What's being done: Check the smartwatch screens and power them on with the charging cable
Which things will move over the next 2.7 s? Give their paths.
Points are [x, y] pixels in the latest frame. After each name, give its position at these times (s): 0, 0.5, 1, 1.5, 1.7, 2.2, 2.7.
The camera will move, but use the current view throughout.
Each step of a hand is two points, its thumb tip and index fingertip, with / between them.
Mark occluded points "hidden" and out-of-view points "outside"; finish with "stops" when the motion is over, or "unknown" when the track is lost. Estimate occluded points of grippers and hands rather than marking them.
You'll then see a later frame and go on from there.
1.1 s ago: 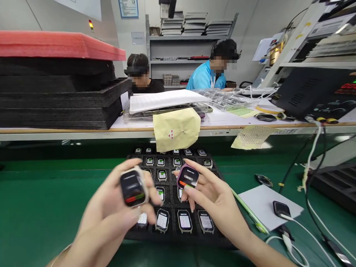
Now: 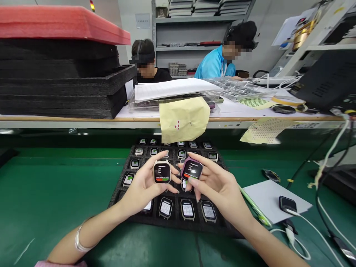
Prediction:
silver smartwatch: [162, 173] [162, 174] [161, 174] [151, 183] [133, 192] hidden hidden
purple smartwatch: [192, 171] [195, 174] [193, 175] [219, 193] [232, 209] hidden hidden
left hand: [172, 180]/[170, 150] [174, 182]/[172, 155] [174, 185]/[171, 157] [158, 197]/[154, 163] [135, 200]/[139, 180] [136, 206]/[142, 196] [151, 208]/[153, 192]
right hand: [191, 177]/[189, 152] [197, 170]/[190, 157] [194, 184]/[189, 159] [216, 202]/[212, 177] [228, 212]/[221, 196] [219, 216]/[209, 204] [211, 216]/[202, 196]

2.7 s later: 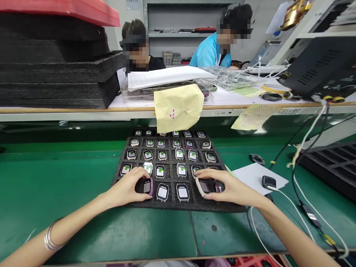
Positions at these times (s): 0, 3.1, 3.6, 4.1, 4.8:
purple smartwatch: [146, 186] hidden hidden [131, 174] [161, 164]
silver smartwatch: [202, 186] hidden hidden [198, 156] [187, 160]

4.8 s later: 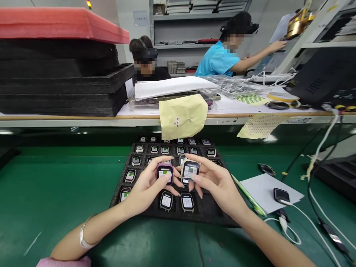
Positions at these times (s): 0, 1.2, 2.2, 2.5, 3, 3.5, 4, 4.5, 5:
purple smartwatch: [165, 174] [161, 172] [146, 198] stops
silver smartwatch: [190, 170] [187, 172] [210, 204] stops
silver smartwatch: [166, 200] [166, 200] [166, 200] [166, 201] [173, 174] [159, 163] [170, 172] [167, 172] [166, 173]
silver smartwatch: [187, 202] [187, 202] [187, 202] [184, 202] [195, 170] [186, 162] [190, 165] [191, 168] [192, 170]
left hand: [170, 173]/[174, 157] [171, 180]/[169, 160] [151, 204]/[155, 190] [165, 210]/[166, 198] [175, 185]/[174, 167] [167, 173]/[169, 156] [171, 165]/[185, 167] [168, 168]/[177, 161] [172, 167]/[177, 161]
right hand: [190, 173]/[185, 155] [187, 182]/[182, 156] [208, 208]/[197, 193] [187, 209]/[186, 197] [195, 182]/[190, 159] [187, 163]/[182, 150] [196, 156]/[186, 152] [196, 159]/[186, 155] [200, 161]/[189, 155]

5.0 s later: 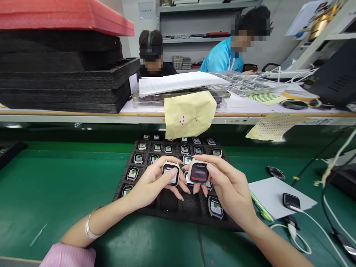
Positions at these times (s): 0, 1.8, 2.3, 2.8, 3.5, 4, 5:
silver smartwatch: [170, 174] hidden hidden [130, 179] [162, 169] stops
silver smartwatch: [199, 173] hidden hidden [192, 166] [189, 167] [189, 168] [188, 172]

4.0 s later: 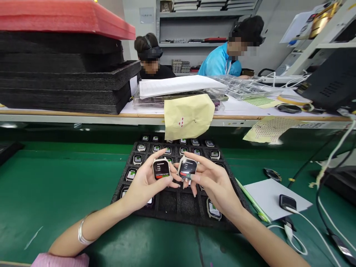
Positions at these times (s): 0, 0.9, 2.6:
silver smartwatch: [125, 193] [125, 193] [15, 190]
purple smartwatch: [150, 201] [150, 201] [42, 188]
silver smartwatch: [214, 209] [214, 209] [96, 195]
black foam tray of smartwatches: [177, 182] [177, 182] [99, 171]
left hand: [172, 177]/[167, 149] [171, 177]/[165, 148] [22, 198]/[16, 190]
right hand: [189, 173]/[184, 152] [186, 180]/[184, 155] [128, 175]/[132, 156]

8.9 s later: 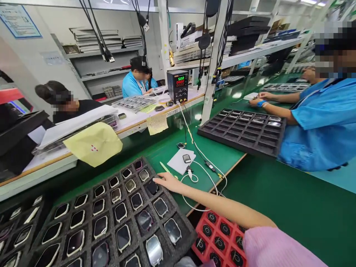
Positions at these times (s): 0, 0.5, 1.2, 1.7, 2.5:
black foam tray of smartwatches: [108, 226] [122, 216] [139, 203] stops
white charging cable with black puck: [196, 193] [206, 182] [88, 203] [119, 213] [127, 219]
silver smartwatch: [61, 211] [61, 204] [61, 195] [73, 189] [80, 195]
right hand: [154, 177]/[155, 180] [197, 160]/[200, 164] [69, 221]/[77, 218] [81, 190]/[79, 189] [92, 201]/[84, 196]

